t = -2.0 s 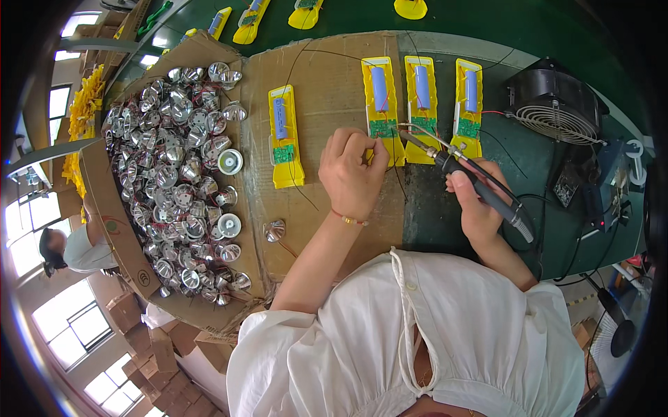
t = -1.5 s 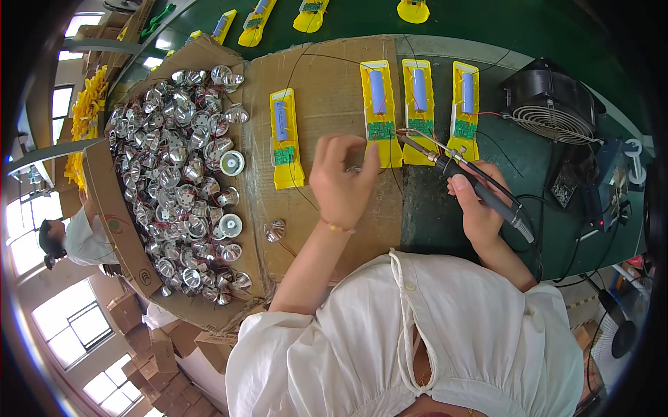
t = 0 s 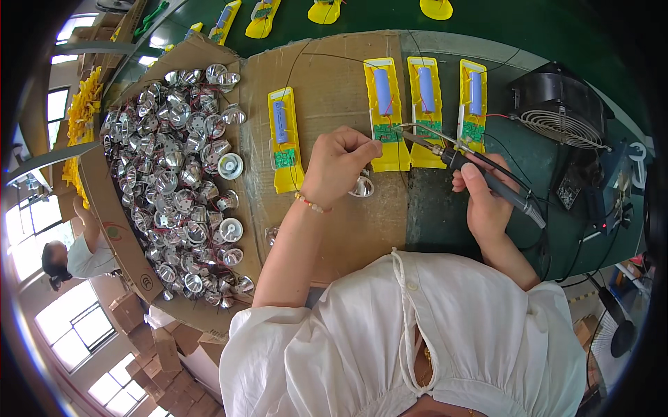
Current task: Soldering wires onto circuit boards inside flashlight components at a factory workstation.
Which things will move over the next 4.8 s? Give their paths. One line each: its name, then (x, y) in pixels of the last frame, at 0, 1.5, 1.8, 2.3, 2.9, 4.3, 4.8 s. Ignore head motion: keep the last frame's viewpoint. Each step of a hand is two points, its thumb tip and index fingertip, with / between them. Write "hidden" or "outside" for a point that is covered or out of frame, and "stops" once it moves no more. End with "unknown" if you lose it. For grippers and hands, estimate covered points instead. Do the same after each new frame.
soldering iron: (493, 181) (488, 186) (499, 197) (518, 192) (508, 199) (465, 231) (470, 228)
yellow flashlight housing with battery: (436, 7) (436, 7) (436, 7) (405, 13) (359, 108) (365, 155) (365, 155)
yellow flashlight housing with battery: (326, 8) (326, 8) (326, 8) outside (310, 101) (321, 148) (321, 148)
left hand: (378, 144)/(373, 153) (104, 168)/(105, 172) outside (400, 7)/(391, 7) (332, 137)/(327, 131) (355, 199)/(352, 202) (357, 196)/(353, 200)
right hand: (466, 166)/(466, 156) (469, 173)/(473, 170) (469, 175)/(474, 169) (491, 172)/(498, 169) (482, 183)/(488, 175) (431, 219)/(439, 208) (436, 213)/(442, 201)

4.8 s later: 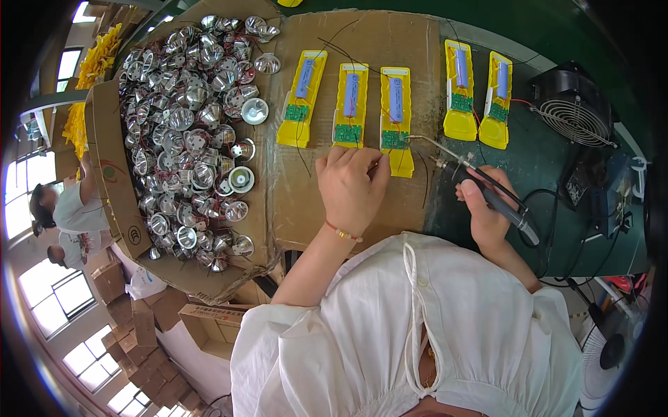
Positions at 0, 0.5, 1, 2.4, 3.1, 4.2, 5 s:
soldering iron: (493, 200) (492, 197) (491, 197) (486, 191) (499, 188) (471, 191) (459, 181)
yellow flashlight housing with battery: (301, 98) (301, 98) (301, 98) (301, 98) (299, 99) (326, 124) (326, 124)
silver reflector with wires: hidden hidden (372, 170) hidden (371, 186) stops
left hand: (383, 158)/(378, 161) (381, 154)/(377, 158) (382, 160)/(378, 160) (383, 151)/(378, 153) (295, 127)/(285, 111) (355, 155)/(352, 158) (348, 149)/(342, 157)
right hand: (461, 182)/(467, 172) (459, 180)/(465, 170) (458, 182)/(464, 173) (453, 175)/(457, 168) (475, 172)/(477, 162) (437, 176)/(443, 167) (423, 167)/(429, 159)

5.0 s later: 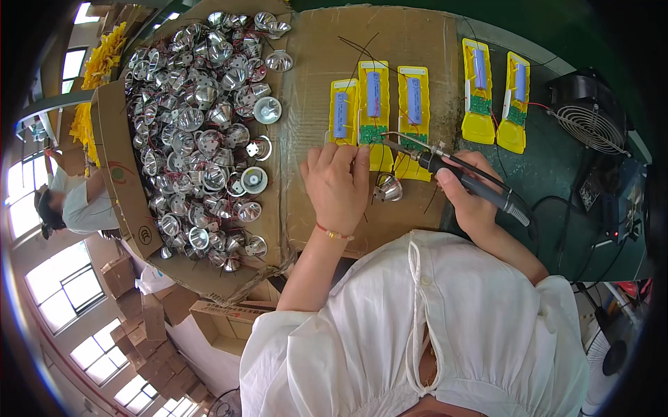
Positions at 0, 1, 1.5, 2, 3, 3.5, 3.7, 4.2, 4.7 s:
soldering iron: (476, 186) (480, 182) (476, 179) (479, 174) (488, 176) (488, 183) (489, 185) (478, 185) (472, 189)
silver reflector with wires: hidden hidden hidden hidden hidden hidden (239, 139) (319, 206) (336, 218)
left hand: (363, 150)/(357, 157) (364, 149)/(358, 156) (363, 147)/(358, 156) (364, 146)/(360, 155) (364, 167)/(357, 169) (256, 137)/(252, 138) (242, 147)/(240, 151) (306, 168)/(300, 156) (306, 201)/(303, 190)
right hand: (440, 170)/(446, 161) (446, 167)/(451, 157) (438, 164)/(443, 157) (443, 159)/(445, 150) (457, 163)/(459, 152) (458, 168)/(460, 158) (454, 172)/(457, 161) (445, 176)/(448, 164) (438, 181)/(441, 168)

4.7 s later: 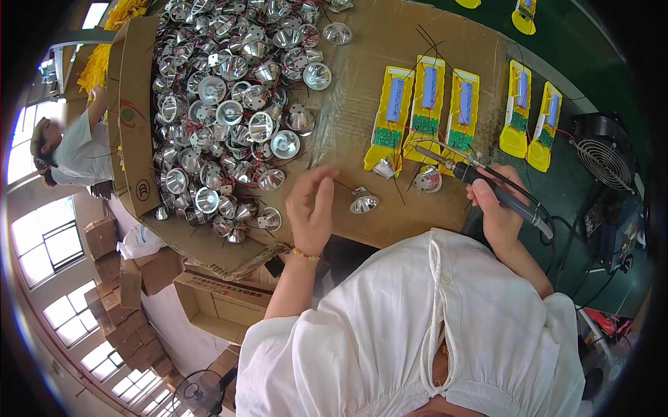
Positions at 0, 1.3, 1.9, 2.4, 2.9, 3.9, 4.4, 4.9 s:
soldering iron: (503, 194) (485, 191) (484, 190) (482, 190) (488, 187) (497, 188) (537, 205) (553, 207)
silver reflector with wires: (363, 202) (369, 191) (372, 190) (371, 190) (369, 190) (367, 189) (358, 187) (355, 162)
left hand: (335, 179)/(333, 167) (375, 156)/(372, 153) (377, 158)/(374, 156) (379, 159)/(376, 157) (377, 158)/(374, 158) (378, 153)/(374, 155) (372, 151)/(366, 153) (437, 87)/(422, 47)
right hand: (474, 181)/(477, 170) (451, 176)/(456, 164) (454, 176)/(458, 167) (452, 178)/(457, 168) (458, 171)/(460, 163) (465, 169)/(467, 162) (522, 181)/(520, 174) (540, 180)/(539, 174)

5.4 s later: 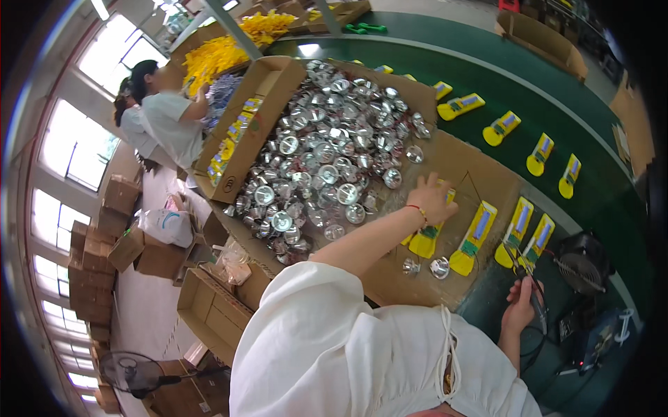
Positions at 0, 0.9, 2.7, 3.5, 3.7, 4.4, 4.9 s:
soldering iron: (533, 295) (540, 283) (541, 305) (513, 288) (511, 296) (532, 311) (535, 313)
yellow flashlight housing with battery: (413, 231) (314, 130) hidden hidden hidden hidden hidden
yellow flashlight housing with battery: (473, 238) (473, 238) (356, 85) hidden hidden hidden hidden
yellow flashlight housing with battery: (432, 224) (335, 119) hidden hidden hidden hidden hidden
yellow flashlight housing with battery: (570, 175) (570, 175) (570, 175) (570, 175) (570, 175) (576, 188) (436, 161)
yellow flashlight housing with battery: (540, 154) (540, 154) (540, 154) (540, 154) (540, 154) (566, 168) (420, 148)
left hand: (448, 206)/(444, 181) (340, 91)/(325, 73) (362, 72)/(348, 50) (262, 29)/(254, 19) (381, 28)/(378, 9) (564, 187)/(559, 184) (410, 165)/(411, 157)
right hand: (527, 276)/(526, 274) (535, 266)/(534, 266) (537, 285)/(536, 284) (500, 270)/(507, 269) (500, 274)/(506, 272) (523, 298)/(532, 294) (525, 294)/(531, 290)

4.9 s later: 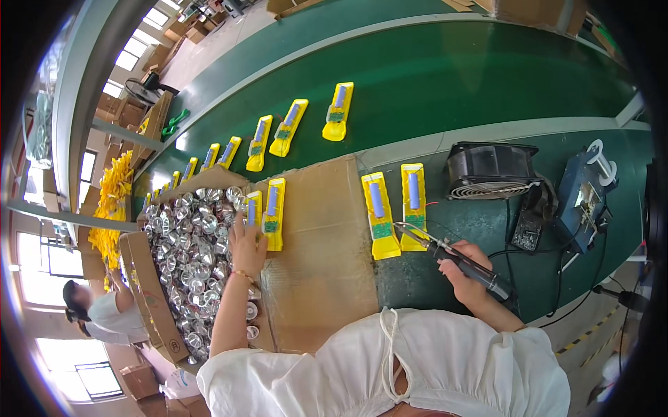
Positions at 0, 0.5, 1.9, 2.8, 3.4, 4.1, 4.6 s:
soldering iron: (472, 270) (461, 271) (440, 307) (421, 298) stops
yellow flashlight housing with battery: (253, 216) (255, 229) stops
yellow flashlight housing with battery: (337, 112) (343, 117) (343, 259) stops
left hand: (261, 232)/(256, 226) (348, 146)/(348, 126) (310, 313)/(302, 308) (339, 282)/(336, 284) (340, 280)/(336, 286) (346, 289)/(342, 287) (345, 285)/(341, 283)
right hand: (444, 261)/(448, 253) (433, 262)/(439, 255) (412, 301)/(417, 290) (393, 294)/(398, 285) stops

